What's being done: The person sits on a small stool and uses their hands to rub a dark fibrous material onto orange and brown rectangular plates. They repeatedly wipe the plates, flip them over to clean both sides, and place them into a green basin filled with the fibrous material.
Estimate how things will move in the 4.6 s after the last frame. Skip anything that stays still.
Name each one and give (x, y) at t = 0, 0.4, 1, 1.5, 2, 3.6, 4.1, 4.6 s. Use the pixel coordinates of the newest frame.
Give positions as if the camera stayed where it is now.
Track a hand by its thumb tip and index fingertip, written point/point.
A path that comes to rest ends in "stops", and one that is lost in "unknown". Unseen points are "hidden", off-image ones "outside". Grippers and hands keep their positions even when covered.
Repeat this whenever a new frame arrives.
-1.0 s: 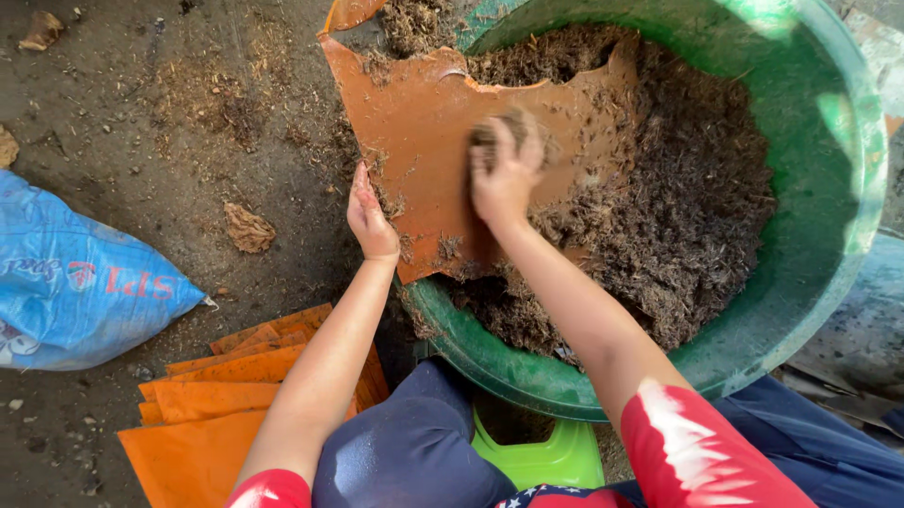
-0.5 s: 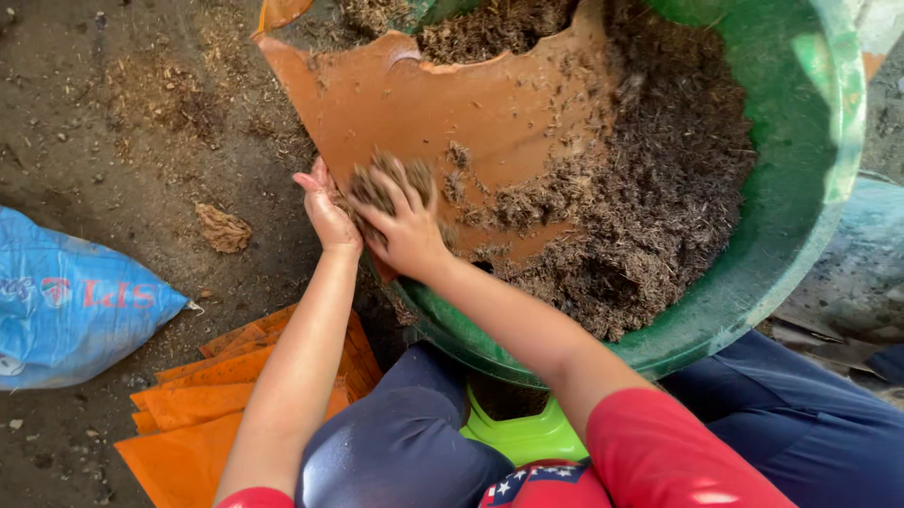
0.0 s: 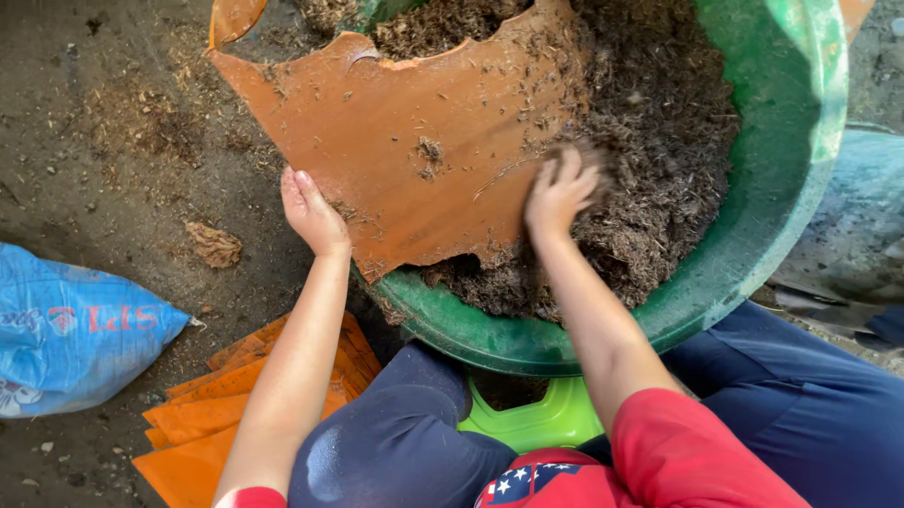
broken orange and tan sheet: (417, 141) (402, 146) (403, 137) (400, 143) (405, 142) (432, 29) hidden hidden
handful of dark fibrous material: (576, 169) (424, 145) (439, 233) (599, 188) (495, 257) (638, 179) (626, 188) (612, 190)
left hand: (298, 174)/(288, 163) (286, 178)/(271, 168) (277, 170)/(271, 158) (276, 167)/(270, 153) (279, 167)/(271, 153) outside unknown
right hand: (549, 156)/(564, 139) (416, 163)/(404, 140) (419, 264)/(410, 232) (572, 186)/(586, 152) (478, 273)/(480, 236) (582, 219)/(602, 165) (563, 241)/(582, 167) (566, 244)/(575, 168)

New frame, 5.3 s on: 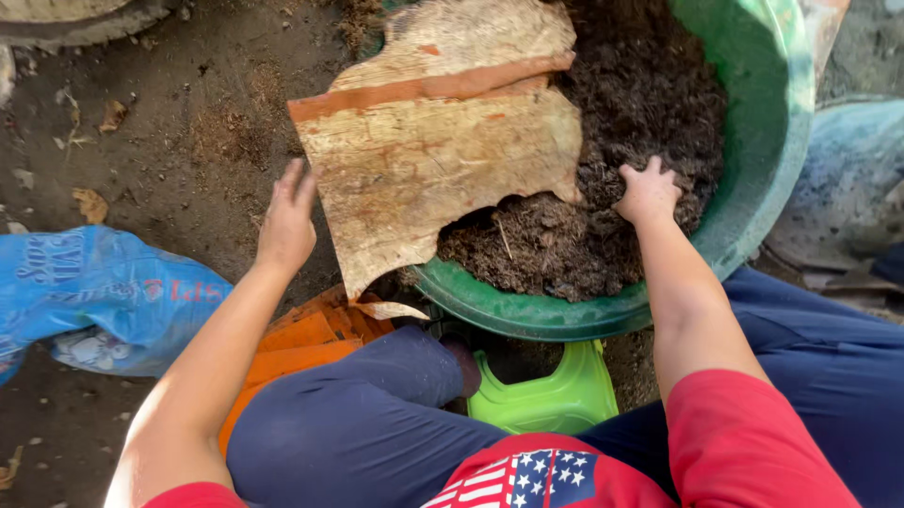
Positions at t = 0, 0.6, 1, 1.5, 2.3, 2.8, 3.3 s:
broken orange and tan sheet: (438, 134) (457, 149) (457, 168) (452, 175) (459, 157) (456, 149) (446, 163)
handful of dark fibrous material: (653, 181) (401, 176) (572, 122) (425, 97) (403, 88) (440, 138) (500, 186)
left hand: (301, 212)/(311, 175) (356, 220)/(353, 213) (362, 233)/(354, 220) (358, 242)/(352, 230) (363, 216)/(366, 216) (349, 205)/(363, 216) (342, 221)/(359, 224)
right hand: (613, 208)/(622, 167) (386, 200)/(384, 182) (536, 119)/(562, 94) (408, 123)/(391, 102) (376, 106)/(369, 64) (403, 151)/(404, 120) (487, 185)/(478, 179)

